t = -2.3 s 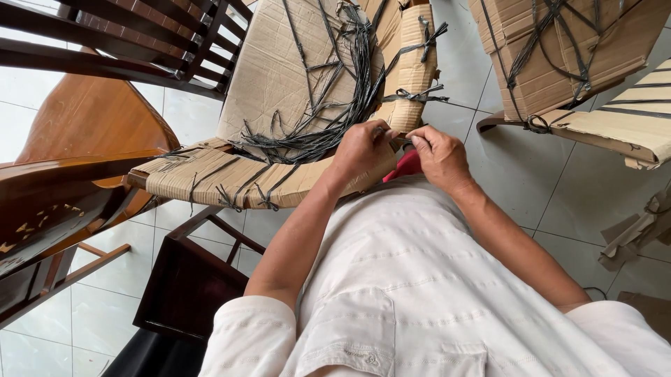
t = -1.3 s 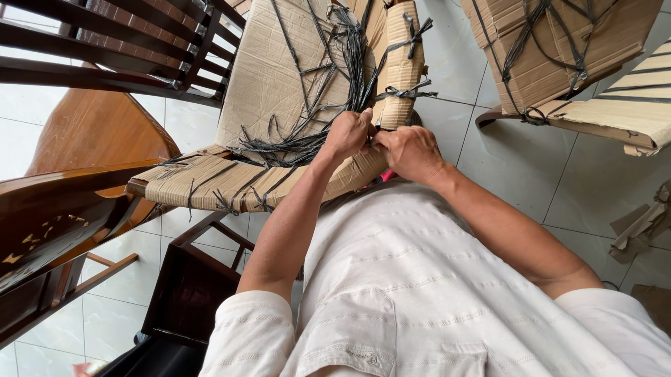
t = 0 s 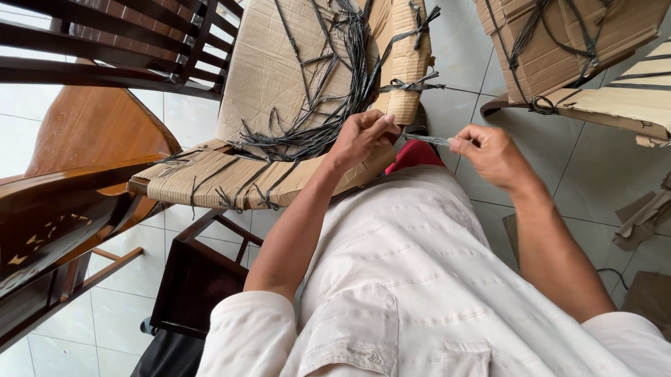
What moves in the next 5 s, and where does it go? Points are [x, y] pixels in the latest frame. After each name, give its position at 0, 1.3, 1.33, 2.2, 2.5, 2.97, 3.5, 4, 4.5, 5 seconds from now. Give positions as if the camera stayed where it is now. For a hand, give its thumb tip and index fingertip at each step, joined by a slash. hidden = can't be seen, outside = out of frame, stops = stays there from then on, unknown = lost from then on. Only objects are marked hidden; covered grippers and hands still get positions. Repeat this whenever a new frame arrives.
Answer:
dark gray plastic string: [417, 137] [383, 112] [383, 112] [383, 113] [391, 122] stops
left hand: [395, 120]/[396, 129] [390, 117]/[387, 114] [388, 116]/[386, 113] [388, 130]/[387, 107] [386, 131]/[387, 124] [393, 135]/[386, 132] [344, 144]/[343, 139] [295, 138]/[293, 143] [330, 112]/[331, 93] [325, 102]/[325, 96]
right hand: [451, 141]/[452, 149] [389, 124]/[394, 119] [389, 123]/[393, 119] [393, 127]/[391, 121] [397, 129]/[392, 131] [394, 125]/[391, 127] [445, 124]/[443, 118] [478, 196]/[484, 196] [504, 191]/[497, 195] [495, 183]/[494, 189]

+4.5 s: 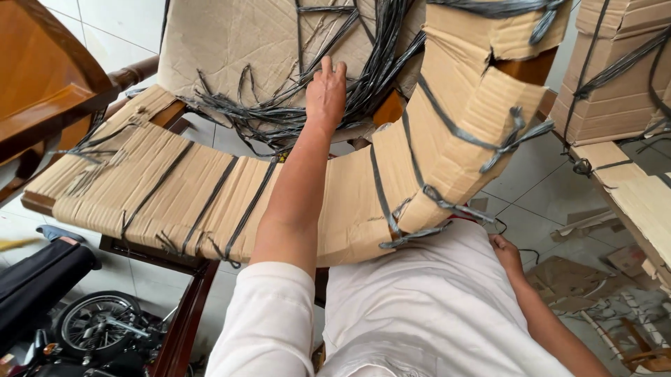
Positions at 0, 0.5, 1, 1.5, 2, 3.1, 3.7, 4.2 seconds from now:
dark gray plastic string: [338, 38] [337, 36] [339, 36] [244, 92] [253, 175] [338, 225] [344, 233] [406, 224]
left hand: [329, 96]/[337, 70] [325, 88]/[328, 81] [323, 84]/[317, 84] [246, 132]/[247, 131] [196, 231]/[201, 219] [329, 307]/[328, 258] [320, 263]/[319, 261] [311, 136]/[308, 138]
right hand: [490, 242]/[481, 242] [485, 233]/[481, 232] [468, 238]/[460, 235] [459, 268]/[455, 260] [285, 296]/[276, 242] [318, 284]/[326, 282] [340, 297]/[345, 298] [404, 236]/[398, 242]

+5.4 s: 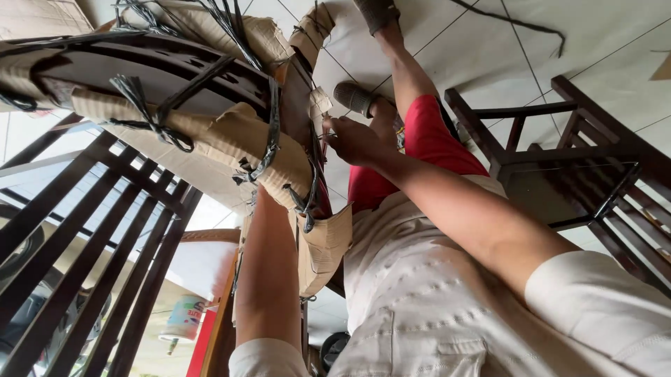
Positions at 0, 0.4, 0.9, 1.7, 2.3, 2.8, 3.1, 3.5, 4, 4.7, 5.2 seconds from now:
dark gray plastic string: [321, 137] [339, 134] [347, 198] [331, 299] [305, 289] [304, 277] [304, 270] [295, 251] [309, 277] [306, 265] [294, 258]
left hand: [310, 154]/[306, 153] [286, 166]/[283, 167] [243, 253]/[251, 260] [252, 348]/[265, 334] [318, 279]/[317, 275] [299, 270]/[301, 266] [293, 257]/[297, 253] [287, 248]/[289, 241] [314, 281]/[307, 280] [300, 261]/[298, 257] [302, 251]/[296, 237]
right hand: [328, 141]/[324, 128] [377, 133]/[381, 135] [410, 192]/[411, 186] [365, 267]/[371, 267] [303, 316]/[317, 312] [315, 284]/[303, 285] [314, 281]/[301, 283] [315, 261]/[309, 264] [306, 275]/[311, 279] [307, 272]/[315, 266] [315, 275]/[309, 279]

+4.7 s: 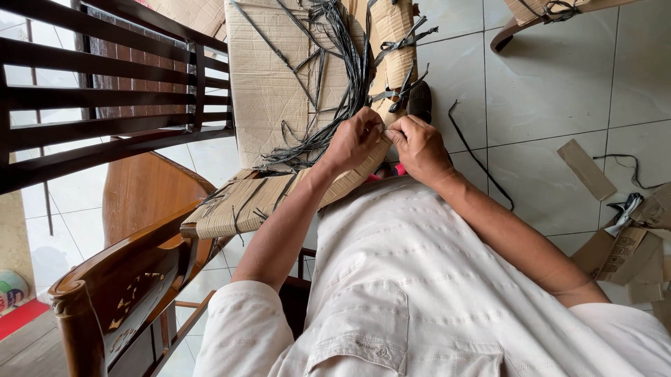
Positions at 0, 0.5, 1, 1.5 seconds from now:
left hand: [377, 130]/[379, 126] [380, 127]/[379, 120] [379, 121]/[373, 116] [377, 145]/[373, 142]
right hand: [388, 130]/[391, 134] [391, 135]/[388, 132] [387, 140]/[384, 145] [400, 136]/[394, 136]

